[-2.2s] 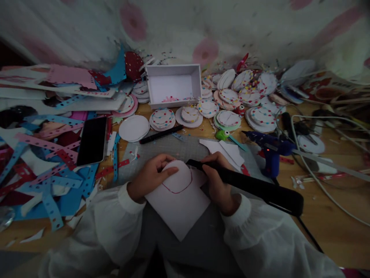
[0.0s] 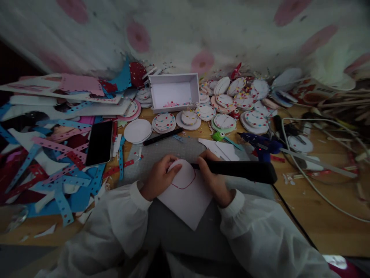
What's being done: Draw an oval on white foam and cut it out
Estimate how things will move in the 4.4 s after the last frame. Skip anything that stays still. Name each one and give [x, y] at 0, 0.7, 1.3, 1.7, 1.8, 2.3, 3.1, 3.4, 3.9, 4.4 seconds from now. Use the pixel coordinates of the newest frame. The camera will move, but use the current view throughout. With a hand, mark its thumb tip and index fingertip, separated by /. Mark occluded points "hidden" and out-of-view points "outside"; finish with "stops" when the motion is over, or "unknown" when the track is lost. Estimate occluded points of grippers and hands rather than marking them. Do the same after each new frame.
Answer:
white foam sheet with red oval: [186, 192] [187, 195] [185, 193] [186, 196] [186, 197] [163, 238] [190, 195] [190, 199] [189, 203] [188, 203]
black utility knife: [236, 170] [239, 179] [244, 174] [242, 169] [242, 169] [274, 163] [227, 176] [229, 188] [228, 198] [224, 203]
left hand: [181, 164]/[179, 162] [184, 166]/[181, 168] [186, 165]/[183, 166] [186, 168]/[183, 167] [186, 174]/[183, 168] [165, 225]/[168, 199] [184, 178]/[180, 177] [185, 179]/[181, 181] stops
right hand: [199, 157]/[202, 168] [204, 160]/[204, 172] [217, 155]/[208, 168] [222, 154]/[210, 166] [221, 155]/[209, 166] [248, 143]/[240, 152] [189, 158]/[194, 165] [189, 161]/[193, 168] [187, 164]/[191, 172] [185, 165]/[191, 176]

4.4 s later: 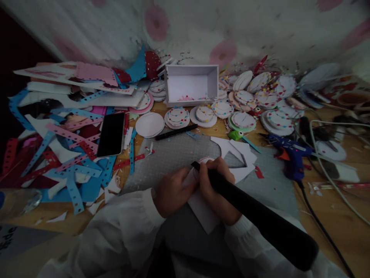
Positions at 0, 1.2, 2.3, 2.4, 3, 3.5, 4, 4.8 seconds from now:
white foam sheet with red oval: [201, 204] [202, 199] [200, 200] [201, 200] [200, 193] [199, 193] [201, 193] [204, 189]
black utility knife: [250, 209] [252, 203] [246, 215] [247, 213] [245, 202] [246, 201] [258, 194] [273, 162]
left hand: [198, 178]/[196, 180] [196, 177]/[192, 183] [195, 177]/[193, 182] [195, 174]/[194, 179] [193, 173]/[187, 183] [192, 173]/[188, 183] [193, 172]/[189, 182] [190, 172]/[184, 182]
right hand: [203, 164]/[209, 176] [205, 161]/[209, 170] [201, 171]/[206, 177] [201, 170]/[206, 175] [202, 164]/[209, 170] [202, 165]/[208, 170] [205, 169]/[211, 173] [231, 156]/[234, 163]

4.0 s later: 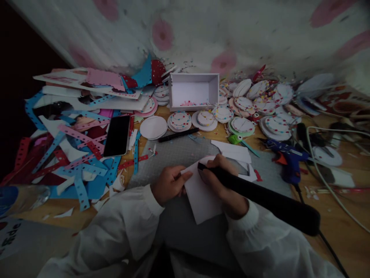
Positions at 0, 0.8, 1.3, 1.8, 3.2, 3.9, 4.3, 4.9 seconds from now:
white foam sheet with red oval: [202, 193] [205, 189] [176, 209] [167, 201] [168, 199] [182, 184] [192, 193] [188, 192]
black utility knife: [256, 195] [269, 165] [222, 183] [216, 184] [216, 184] [227, 176] [242, 169] [242, 169]
blue glue gun: [287, 156] [287, 156] [287, 156] [290, 157] hidden [343, 206] stops
left hand: [195, 172]/[190, 182] [192, 173]/[186, 182] [163, 187]/[154, 195] [155, 183]/[149, 189] [156, 180]/[153, 182] [178, 161]/[177, 159] [188, 174]/[190, 170] [187, 168]/[186, 168]
right hand: [205, 169]/[211, 174] [231, 159]/[233, 165] [228, 161]/[219, 153] [294, 171]/[295, 176] unknown

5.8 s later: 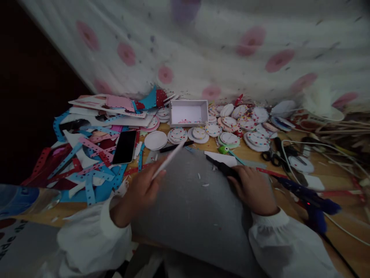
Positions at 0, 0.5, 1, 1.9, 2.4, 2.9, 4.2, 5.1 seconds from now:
white foam sheet with red oval: [169, 159] [187, 177] [189, 178] [190, 178] [196, 187] [190, 182] [189, 172] [187, 163]
black utility knife: [228, 171] [209, 210] [208, 208] [215, 206] [230, 231] hidden [218, 178] [232, 171]
left hand: [162, 175]/[170, 159] [172, 199]/[184, 175] [172, 203]/[186, 176] [172, 204]/[188, 176] [182, 199]/[196, 183] [172, 194]/[179, 171] [190, 186]/[180, 162] [184, 157]/[181, 158]
right hand: [229, 177]/[231, 170] [208, 215]/[204, 207] [208, 214]/[206, 209] [215, 214]/[211, 210] [234, 245]/[228, 236] unknown

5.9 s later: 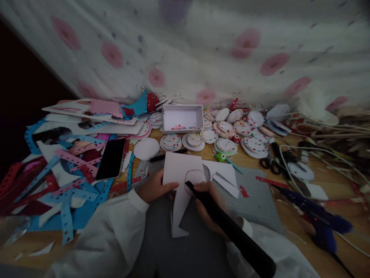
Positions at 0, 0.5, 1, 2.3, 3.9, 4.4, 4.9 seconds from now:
white foam sheet with red oval: [183, 177] [183, 177] [184, 179] [178, 191] [185, 183] [187, 182] [187, 180]
black utility knife: [227, 225] [225, 225] [229, 218] [254, 191] [215, 211] [210, 210] [220, 213]
left hand: [182, 185]/[177, 176] [182, 183]/[178, 175] [183, 185]/[179, 178] [175, 191]/[174, 183] [177, 187]/[187, 181] [189, 207]/[192, 192] [189, 204]/[192, 193]
right hand: [197, 199]/[197, 192] [196, 199]/[196, 194] [197, 200]/[196, 197] [228, 194]/[223, 188] [202, 182]/[202, 175] [197, 183]/[196, 175] [199, 185]/[201, 176]

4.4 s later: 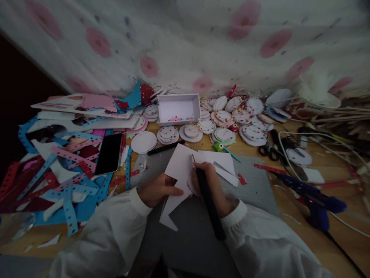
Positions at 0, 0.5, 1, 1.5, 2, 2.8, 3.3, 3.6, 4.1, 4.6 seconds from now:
white foam sheet with red oval: [184, 173] [184, 171] [187, 167] [187, 168] [187, 168] [185, 168] [180, 171] [180, 171] [177, 172] [176, 173]
black utility knife: [208, 198] [217, 200] [237, 200] [237, 212] [228, 214] [239, 188] [229, 176] [228, 175] [230, 173] [237, 170]
left hand: [186, 196]/[189, 182] [186, 193]/[189, 183] [184, 178]/[182, 179] [183, 177]/[182, 179] [183, 176]/[180, 181] [182, 176]/[179, 183] [186, 192]/[184, 190] [186, 192]/[185, 191] [180, 183]/[181, 182] [174, 193]/[179, 176]
right hand: [195, 173]/[193, 166] [197, 175]/[198, 166] [198, 182]/[202, 184] [196, 185]/[199, 188] [191, 188]/[193, 190] [202, 185]/[204, 185] [206, 180]/[207, 178] [206, 179]/[207, 177] [210, 177]/[211, 175] [218, 171]/[220, 168]

